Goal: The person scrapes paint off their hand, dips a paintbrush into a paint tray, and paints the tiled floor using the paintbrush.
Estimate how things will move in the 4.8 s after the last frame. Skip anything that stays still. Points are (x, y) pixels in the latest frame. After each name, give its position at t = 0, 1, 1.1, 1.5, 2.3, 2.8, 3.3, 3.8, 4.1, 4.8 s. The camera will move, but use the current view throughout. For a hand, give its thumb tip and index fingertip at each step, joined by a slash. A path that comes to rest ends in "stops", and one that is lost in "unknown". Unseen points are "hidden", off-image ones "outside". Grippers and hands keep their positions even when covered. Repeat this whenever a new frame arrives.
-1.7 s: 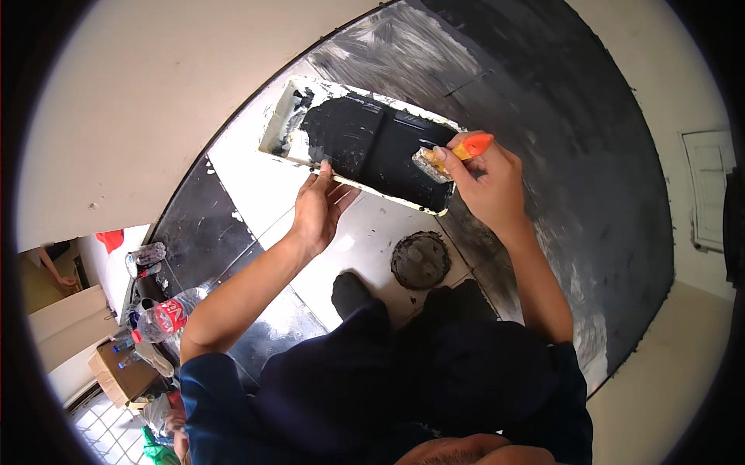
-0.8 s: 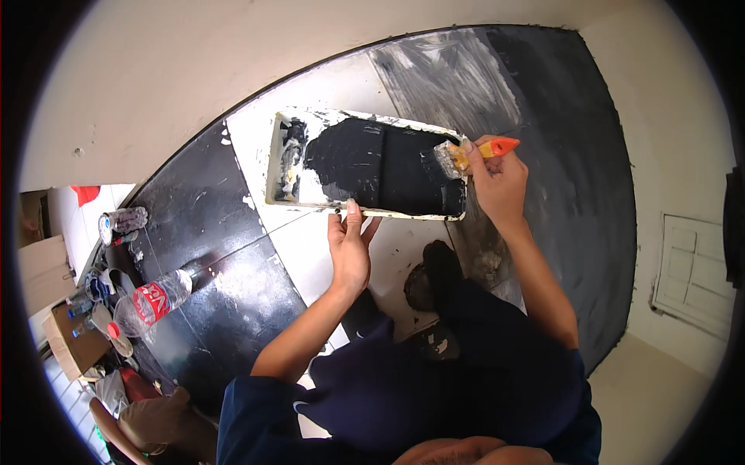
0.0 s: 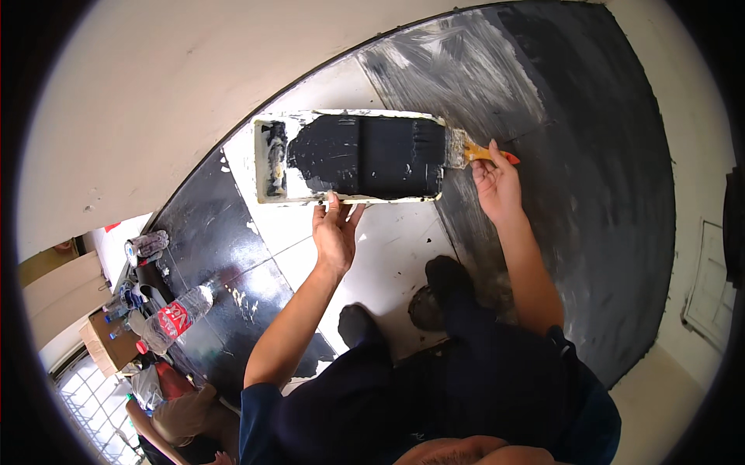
paintbrush with orange-tipped yellow handle: (468, 151) (493, 6) (471, 9) (465, 14) (475, 32) (422, 75) (527, 89) (584, 118) (481, 137) (440, 64)
white paint tray with black paint: (350, 157) (329, 180) (328, 185) (330, 184) (337, 176) stops
left hand: (328, 193)/(339, 196) (310, 247)/(320, 243) (310, 249)/(321, 247) (308, 249)/(320, 246) (319, 283)/(331, 278) (318, 285)/(331, 284) stops
right hand: (495, 144)/(489, 146) outside outside/(480, 2) (465, 1)/(473, 5) (476, 22)/(482, 31) (428, 70)/(435, 71) (524, 94)/(528, 95) (586, 112)/(589, 117) (483, 145)/(490, 142) (438, 68)/(442, 65)

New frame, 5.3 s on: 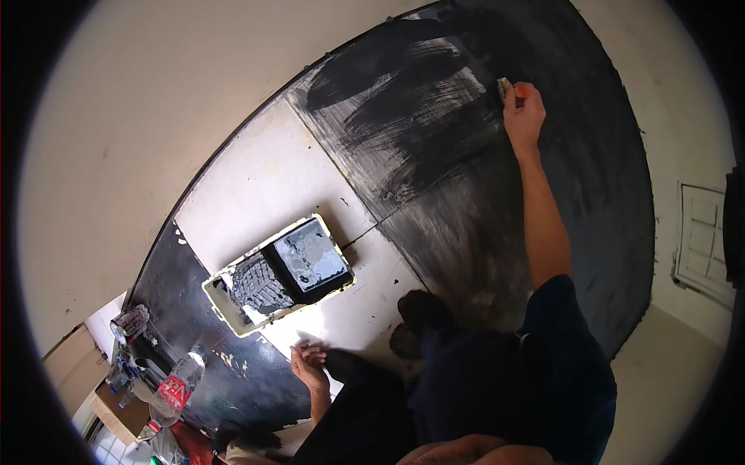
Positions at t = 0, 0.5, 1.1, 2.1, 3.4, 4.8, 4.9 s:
paintbrush with orange-tipped yellow handle: (510, 91) (364, 75) (276, 94) (527, 182) (404, 231) (432, 78) (367, 87)
left hand: (290, 348)/(305, 342) (291, 349)/(307, 345) (294, 349)/(311, 345) (279, 303)/(307, 304) (276, 308)/(287, 301) (279, 314)/(293, 307) (278, 316)/(293, 309)
right hand: (508, 85)/(512, 87) (363, 58)/(375, 63) (272, 96)/(277, 90) (534, 172)/(537, 175) (407, 237)/(416, 234) (429, 81)/(437, 76) (365, 92)/(375, 88)

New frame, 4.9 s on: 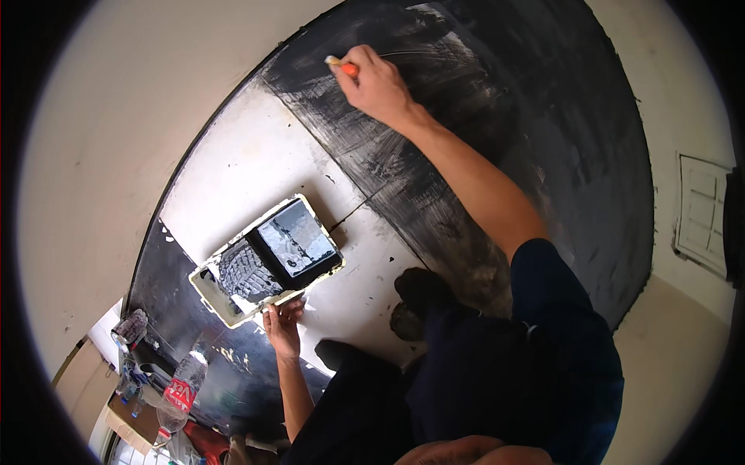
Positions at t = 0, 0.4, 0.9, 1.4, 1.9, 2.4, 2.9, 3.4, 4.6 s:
paintbrush with orange-tipped yellow handle: (339, 65) (480, 178) (524, 236) (384, 219) (305, 225) (318, 213) (502, 157) (550, 232) (534, 272)
left hand: (268, 305)/(281, 297) (268, 305)/(279, 296) (265, 302)/(282, 294) (263, 288)/(275, 284) (288, 284)/(300, 281) (300, 300)/(310, 290) (295, 301)/(302, 293) (289, 300)/(299, 291) (292, 296)/(299, 287)
right hand: (337, 71)/(348, 65) (494, 168)/(495, 178) (515, 236)/(524, 239) (377, 220)/(394, 214) (301, 225)/(311, 216) (314, 212)/(327, 206) (521, 160)/(519, 163) (554, 219)/(557, 223) (534, 266)/(541, 275)

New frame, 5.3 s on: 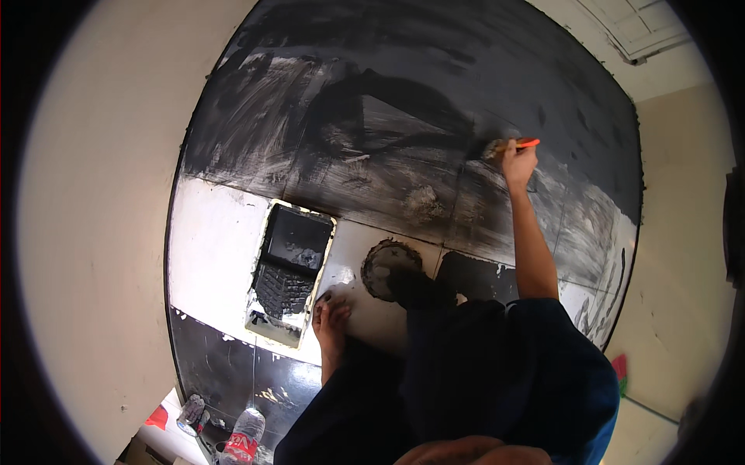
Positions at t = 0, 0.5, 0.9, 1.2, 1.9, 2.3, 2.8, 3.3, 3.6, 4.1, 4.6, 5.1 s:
paintbrush with orange-tipped yellow handle: (504, 146) (336, 96) (518, 171) (432, 138) (527, 225) (350, 186) (569, 250) (468, 151) (498, 135) (546, 147) (503, 160) (514, 206)
left hand: (323, 304)/(327, 294) (328, 305)/(333, 295) (325, 306)/(329, 295) (327, 303)/(331, 295) (325, 302)/(330, 292) (326, 304)/(330, 293) (330, 303)/(331, 293) (327, 304)/(329, 293) (319, 305)/(322, 296) (321, 304)/(321, 296) (323, 306)/(323, 296) (381, 298)/(379, 287)
right hand: (510, 135)/(513, 141) (335, 93)/(346, 95) (516, 161)/(520, 167) (427, 139)/(436, 135) (519, 220)/(525, 218) (355, 182)/(360, 181) (579, 244)/(578, 249) (475, 141)/(479, 145) (511, 126)/(509, 130) (546, 149)/(553, 146) (517, 154)/(514, 156) (512, 214)/(520, 205)

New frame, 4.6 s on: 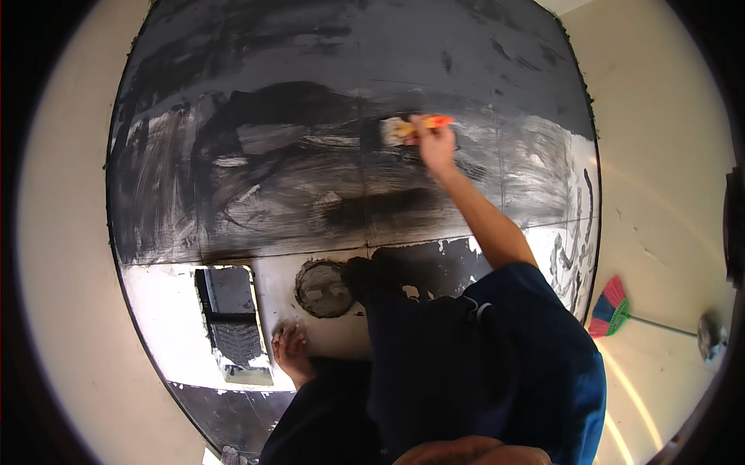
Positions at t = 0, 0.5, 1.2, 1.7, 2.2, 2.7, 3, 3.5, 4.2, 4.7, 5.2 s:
paintbrush with orange-tipped yellow handle: (406, 129) (434, 176) (521, 212) (432, 200) (515, 189) (379, 221) (365, 238) (308, 337) (345, 254) (485, 128) (468, 109)
white paint tray with black paint: (232, 323) (232, 323) (232, 323) (232, 323) (232, 323) (234, 328) (262, 348) (322, 370) (308, 366) stops
left hand: (281, 338)/(280, 328) (326, 316)/(322, 305) (321, 310)/(318, 299) (275, 316)/(279, 301) (245, 353)/(246, 334) (255, 360)/(255, 347) (283, 374)/(278, 363) (340, 386)/(344, 379) (326, 388)/(326, 379) (333, 388)/(330, 372) (361, 370)/(354, 365)
right hand: (419, 118)/(418, 121) (435, 184)/(440, 173) (523, 207)/(525, 210) (441, 188)/(443, 190) (512, 194)/(516, 186) (387, 218)/(385, 215) (376, 221)/(371, 220) (302, 339)/(302, 330) (355, 228)/(354, 233) (498, 123)/(494, 125) (483, 101)/(480, 104)

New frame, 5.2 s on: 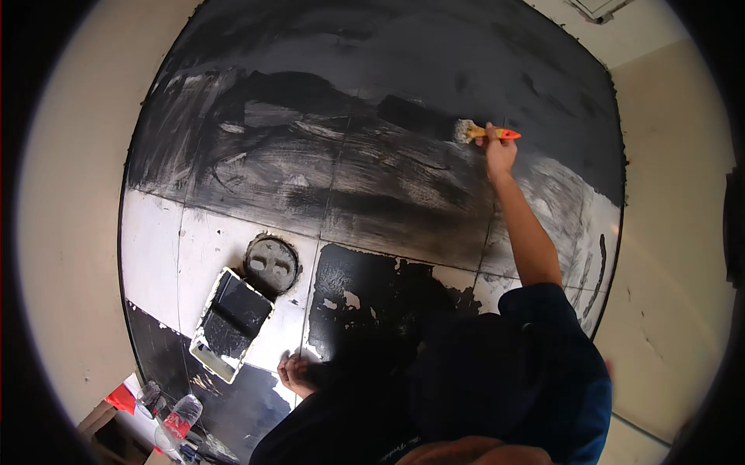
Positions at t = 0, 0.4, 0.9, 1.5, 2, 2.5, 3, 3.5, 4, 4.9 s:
paintbrush with orange-tipped yellow handle: (475, 131) (557, 183) (397, 88) (524, 156) (473, 168) (484, 171) (494, 171) (477, 204) (490, 213) (410, 232)
left hand: (288, 360)/(286, 354) (280, 360)/(277, 356) (288, 362)/(286, 357) (336, 333)/(324, 324) (347, 327)/(334, 316) (349, 326)/(339, 317) stops
right hand: (491, 126)/(490, 130) (556, 176)/(560, 178) (398, 84)/(400, 87) (522, 159)/(528, 153) (485, 167)/(484, 168) (480, 179)/(487, 172) (501, 172)/(501, 170) (473, 214)/(479, 202) (501, 215)/(500, 212) (422, 242)/(422, 233)

